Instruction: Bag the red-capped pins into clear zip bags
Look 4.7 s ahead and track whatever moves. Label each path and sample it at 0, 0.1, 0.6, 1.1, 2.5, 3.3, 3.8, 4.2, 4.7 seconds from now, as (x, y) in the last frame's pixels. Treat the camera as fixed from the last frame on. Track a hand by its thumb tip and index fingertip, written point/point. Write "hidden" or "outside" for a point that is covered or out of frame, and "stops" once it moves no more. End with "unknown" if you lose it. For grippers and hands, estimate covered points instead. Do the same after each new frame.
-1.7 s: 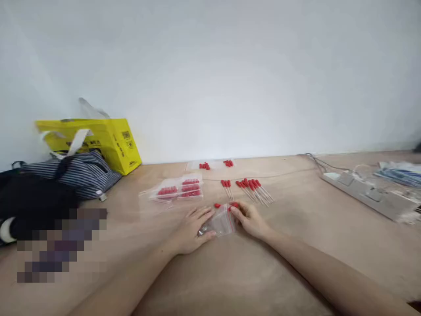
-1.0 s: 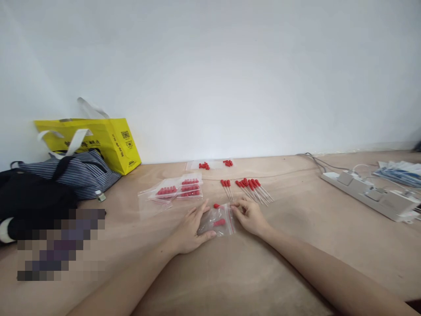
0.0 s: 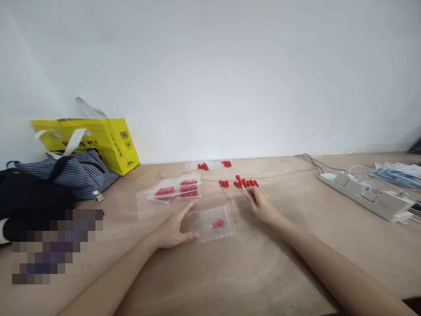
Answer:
red-capped pin: (241, 183) (252, 188) (242, 188) (248, 202) (224, 228) stops
red-capped pin: (228, 188) (228, 188) (228, 188) (228, 188) (228, 188) (227, 187) (248, 186) (245, 193) (238, 201)
left hand: (198, 235)/(198, 201) (204, 243)/(206, 207) unknown
right hand: (247, 196)/(244, 192) (246, 197)/(247, 184) (238, 205)/(238, 205) (240, 197)/(237, 207) (227, 219)/(224, 220) (234, 189)/(233, 187) (247, 185)/(246, 176) (246, 191)/(246, 187) (236, 200)/(240, 198)

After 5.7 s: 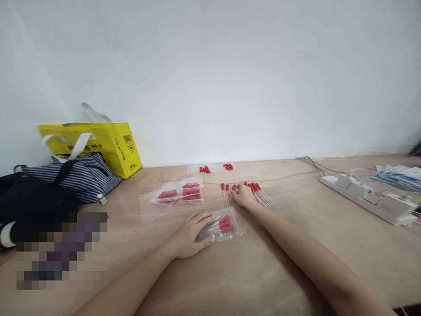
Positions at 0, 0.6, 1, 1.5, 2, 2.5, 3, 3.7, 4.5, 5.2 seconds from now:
red-capped pin: (234, 190) (240, 187) (250, 197) (242, 204) (243, 204) (231, 223) (227, 220) (225, 220) hidden hidden
red-capped pin: (227, 190) (227, 190) (227, 190) (227, 190) (227, 190) (227, 190) (227, 190) (227, 190) (228, 188) (252, 197)
right hand: (235, 192)/(235, 192) (239, 188)/(238, 183) (250, 196)/(251, 191) (241, 204)/(246, 200) (238, 206)/(245, 204) (233, 224)/(231, 227) (231, 222)/(231, 225) (230, 224)/(227, 224) (226, 189)/(229, 189) (250, 195)/(250, 189)

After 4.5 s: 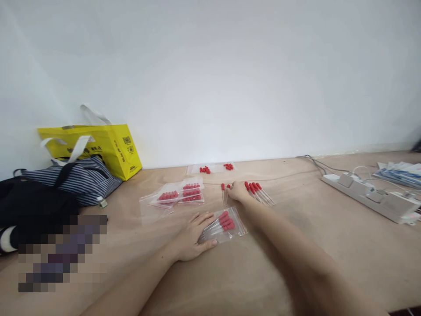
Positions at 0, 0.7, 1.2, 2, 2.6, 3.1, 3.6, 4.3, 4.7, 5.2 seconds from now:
clear zip bag: (224, 226) (224, 224) (224, 225) (223, 224) (221, 226) (221, 228) (221, 217) (220, 217) (218, 213) (218, 211)
red-capped pin: (228, 189) (253, 197) (254, 203) (233, 227) (226, 231) hidden hidden hidden hidden hidden
right hand: (227, 189)/(229, 189) (251, 195)/(251, 189) (252, 200)/(255, 197) (238, 227)/(235, 228) (231, 236)/(238, 232) (241, 220)/(235, 213) (239, 220)/(239, 224) (234, 233)/(229, 223) (232, 222)/(231, 224) (233, 221)/(234, 226)

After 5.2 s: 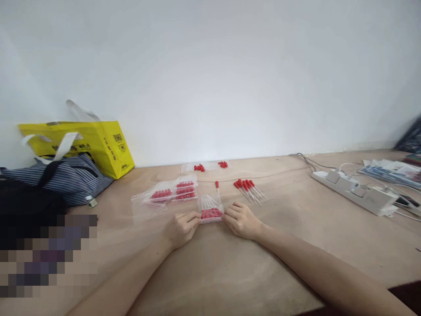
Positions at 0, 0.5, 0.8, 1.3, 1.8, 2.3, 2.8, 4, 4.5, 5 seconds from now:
clear zip bag: (210, 209) (208, 210) (208, 210) (209, 209) (210, 210) (210, 210) (190, 193) (206, 193) stops
clear zip bag: hidden hidden hidden hidden (142, 206) (142, 206) (142, 206) (142, 205) (121, 188) (201, 227)
left hand: (199, 220)/(201, 224) (207, 222)/(212, 222) (207, 223)/(212, 224) (206, 223)/(210, 225) (195, 217)/(201, 220) (195, 207)/(201, 203) (191, 196)/(191, 191) (142, 194)/(133, 193) (109, 180)/(111, 176) (208, 251)/(212, 218)
right hand: (225, 217)/(227, 223) (217, 222)/(218, 226) (215, 223)/(214, 225) (215, 222)/(212, 223) (219, 221)/(217, 222) (224, 220)/(221, 223) (222, 227)/(220, 221) (223, 227)/(226, 229) (223, 227)/(226, 230) (226, 223)/(223, 222)

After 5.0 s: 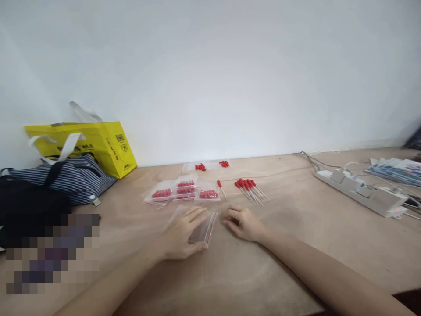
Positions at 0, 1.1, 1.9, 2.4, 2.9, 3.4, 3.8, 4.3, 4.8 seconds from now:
clear zip bag: (201, 227) hidden (213, 226) stops
red-capped pin: (220, 187) (220, 187) (220, 187) (220, 186) (225, 194) (232, 205) (216, 231) stops
right hand: (227, 223)/(224, 222) (222, 231)/(217, 229) (229, 261)/(218, 245) (223, 190)/(225, 186) unknown

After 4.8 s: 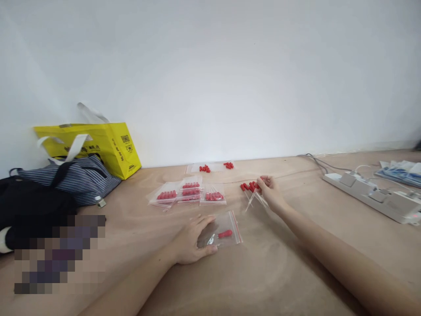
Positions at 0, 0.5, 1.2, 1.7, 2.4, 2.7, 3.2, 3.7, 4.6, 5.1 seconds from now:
red-capped pin: (257, 188) (243, 207) (226, 224) (227, 224) (226, 224) (226, 223) hidden hidden hidden hidden
red-capped pin: hidden hidden (260, 187) (240, 192) (256, 192) (254, 203) (240, 214) (224, 220) (221, 219) (220, 218)
red-capped pin: hidden hidden hidden hidden (240, 195) (240, 195) (240, 195) (240, 195) (237, 193) (253, 204)
bunch of red-capped pins: (251, 190) (251, 190) (252, 189) (232, 194) stops
left hand: (215, 250)/(215, 220) (215, 241)/(218, 218) stops
right hand: (257, 179)/(257, 179) (248, 199)/(249, 202) (254, 186)/(260, 184) (237, 189)/(239, 192) (250, 191)/(255, 180) (251, 201)/(255, 195) (239, 213)/(239, 211) (230, 225)/(232, 226) (230, 193)/(230, 184) (250, 201)/(252, 197)

